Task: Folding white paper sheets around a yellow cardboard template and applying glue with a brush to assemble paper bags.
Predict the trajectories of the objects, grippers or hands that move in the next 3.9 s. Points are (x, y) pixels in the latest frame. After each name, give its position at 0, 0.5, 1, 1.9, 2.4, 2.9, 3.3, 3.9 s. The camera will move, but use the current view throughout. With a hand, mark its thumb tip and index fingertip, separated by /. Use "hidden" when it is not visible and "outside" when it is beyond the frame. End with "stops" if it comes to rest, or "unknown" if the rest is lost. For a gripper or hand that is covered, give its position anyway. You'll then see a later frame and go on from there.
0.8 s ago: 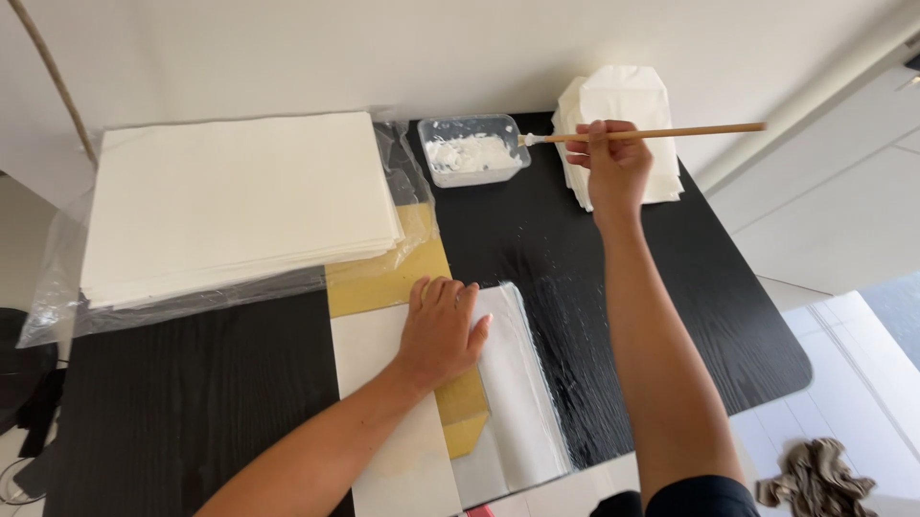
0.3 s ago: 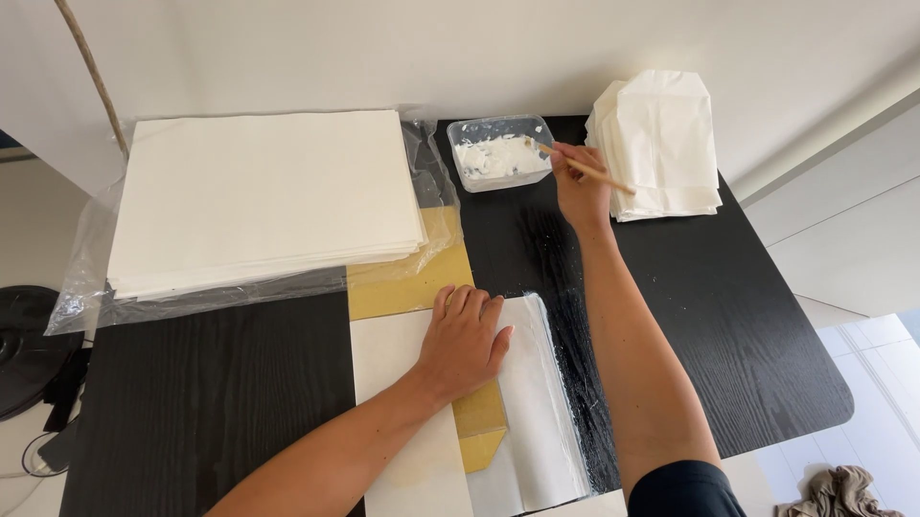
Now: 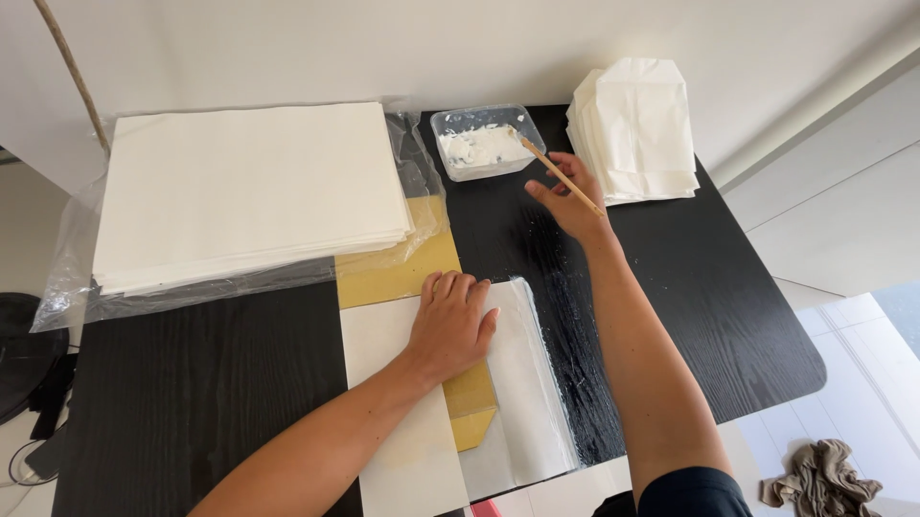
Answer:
left hand: (495, 312)/(488, 287) (485, 300)/(482, 272) (481, 306)/(483, 276) (474, 299)/(481, 270) (477, 298)/(480, 264) (479, 293)/(477, 259) (476, 289)/(472, 256) (412, 406)/(385, 351)
right hand: (526, 186)/(552, 156) (487, 327)/(488, 278) (484, 302)/(480, 281) (486, 305)/(491, 274) (475, 299)/(507, 262) (591, 303)/(544, 313) (608, 314)/(546, 312) (598, 360)/(532, 339)

